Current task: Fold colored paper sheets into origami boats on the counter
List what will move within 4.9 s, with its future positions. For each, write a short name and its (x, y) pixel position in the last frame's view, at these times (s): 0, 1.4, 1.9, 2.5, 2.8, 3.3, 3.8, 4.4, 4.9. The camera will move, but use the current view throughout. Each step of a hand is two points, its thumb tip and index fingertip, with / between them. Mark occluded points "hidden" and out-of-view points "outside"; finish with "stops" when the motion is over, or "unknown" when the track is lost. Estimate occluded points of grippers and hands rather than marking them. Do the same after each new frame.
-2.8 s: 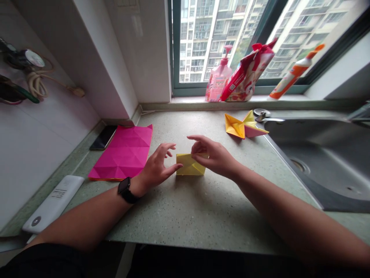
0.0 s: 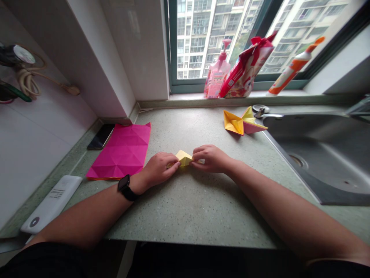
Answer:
left hand: (180, 164)/(179, 169) (177, 164)/(184, 165) (181, 170)/(188, 166) (182, 171)/(187, 167) (181, 171)/(186, 168) (180, 171)/(186, 165) (180, 168)/(181, 169) (168, 166)/(162, 172) (181, 172)/(183, 169)
right hand: (191, 163)/(196, 167) (192, 156)/(193, 156) (189, 159)/(188, 157) (188, 161)/(187, 152) (195, 162)/(192, 145) (193, 155)/(189, 146) (187, 163)/(183, 155) stops

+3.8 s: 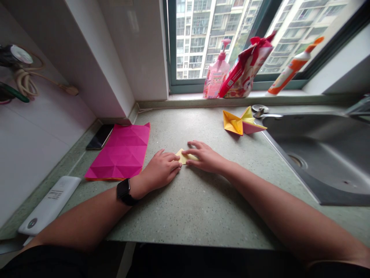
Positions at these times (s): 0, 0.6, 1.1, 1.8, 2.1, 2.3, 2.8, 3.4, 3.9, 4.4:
yellow origami paper boat: (182, 157) (179, 159) (181, 157) (183, 157) (183, 157) (183, 158) (182, 157) (174, 152) (178, 156) (181, 154)
left hand: (179, 169)/(181, 169) (167, 167)/(161, 172) (180, 173)/(182, 169) (175, 170)/(170, 173) (175, 168)/(168, 173) (175, 166)/(170, 168) (175, 163)/(174, 160) (170, 155)/(174, 143) (175, 156)/(180, 148) (173, 152)/(178, 146)
right hand: (186, 164)/(182, 155) (186, 163)/(182, 155) (185, 163)/(182, 153) (195, 163)/(191, 143) (196, 163)/(189, 139) (192, 167)/(184, 154) (188, 157)/(183, 153) (181, 162)/(183, 150) (179, 164)/(183, 149) (186, 154)/(183, 146)

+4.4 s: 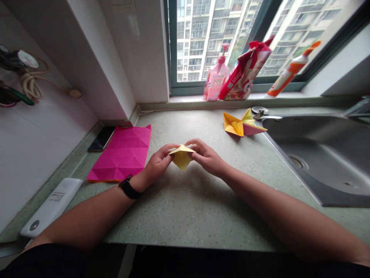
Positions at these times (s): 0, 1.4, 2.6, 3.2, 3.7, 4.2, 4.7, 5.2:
yellow origami paper boat: (182, 156) (186, 164) (185, 163) (185, 163) (184, 163) (185, 161) (183, 156) (184, 158)
left hand: (175, 154)/(180, 148) (181, 168)/(186, 157) (182, 176)/(185, 175) (185, 171)/(184, 158) (185, 171)/(183, 153) (184, 173)/(181, 156) (177, 158)/(177, 158) (177, 159)/(177, 158)
right hand: (187, 155)/(185, 148) (187, 161)/(183, 157) (186, 171)/(182, 157) (186, 169)/(183, 157) (186, 170)/(183, 157) (189, 160)/(184, 148) (188, 154)/(188, 157) (188, 156)/(184, 159)

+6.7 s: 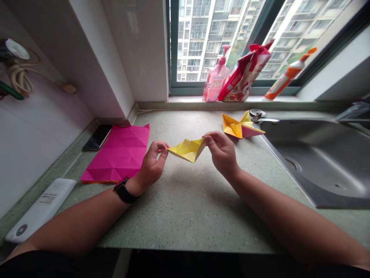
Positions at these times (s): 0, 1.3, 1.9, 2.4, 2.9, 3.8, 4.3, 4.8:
yellow origami paper boat: (187, 151) (181, 154) (183, 152) (183, 166) (186, 161) (185, 157) stops
left hand: (168, 150)/(167, 151) (179, 166)/(180, 160) (174, 159)/(175, 151) (179, 166)/(185, 158) (184, 176)/(189, 163) (186, 175)/(192, 164) (189, 173)/(193, 159) (194, 177)/(193, 159)
right hand: (205, 137)/(203, 140) (199, 149)/(195, 151) (187, 153)/(189, 150) (188, 155)/(188, 146) (191, 154)/(188, 152) (189, 153)/(185, 146) stops

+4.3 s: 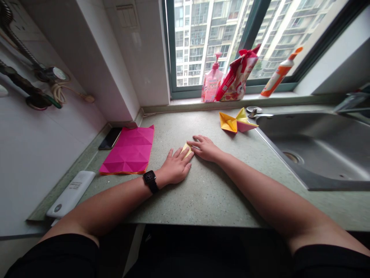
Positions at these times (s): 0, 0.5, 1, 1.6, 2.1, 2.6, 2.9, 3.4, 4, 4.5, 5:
yellow origami paper boat: (186, 152) (186, 151) (185, 153) (184, 156) (181, 162) (185, 157) (185, 153) (184, 152) (191, 161) (188, 155) (188, 157)
left hand: (190, 165)/(193, 154) (194, 169)/(193, 154) (192, 171)/(192, 156) (183, 181)/(186, 164) (172, 186)/(176, 179) (187, 168)/(183, 157) (177, 161)/(182, 148) (177, 157)/(180, 161) (181, 158)/(184, 157) (179, 157)/(182, 150) (174, 151)/(181, 146)
right hand: (190, 149)/(186, 143) (189, 150)/(187, 143) (189, 151)/(186, 143) (189, 151)/(186, 143) (189, 151)/(186, 143) (191, 149)/(187, 142) (193, 146)/(187, 138) (192, 144)/(191, 148) (189, 156)/(188, 157) (192, 163)/(190, 155) (192, 156)/(191, 158)

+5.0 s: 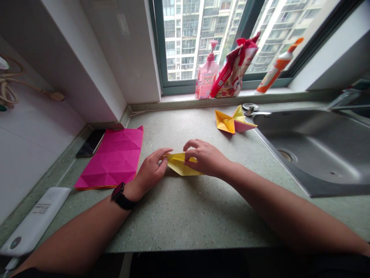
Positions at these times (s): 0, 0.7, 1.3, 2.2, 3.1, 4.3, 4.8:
yellow origami paper boat: (182, 164) (190, 150) (224, 110) (247, 97) (236, 113) (230, 122) (227, 124)
left hand: (166, 158)/(174, 152) (166, 155)/(164, 140) (181, 165)/(184, 152) (223, 140)/(223, 136) (217, 133)/(221, 135) stops
right hand: (186, 162)/(185, 164) (189, 147)/(193, 150) (228, 104)/(228, 110) (252, 94)/(252, 100) (238, 109)/(239, 114) (232, 118)/(234, 123) (230, 120)/(231, 125)

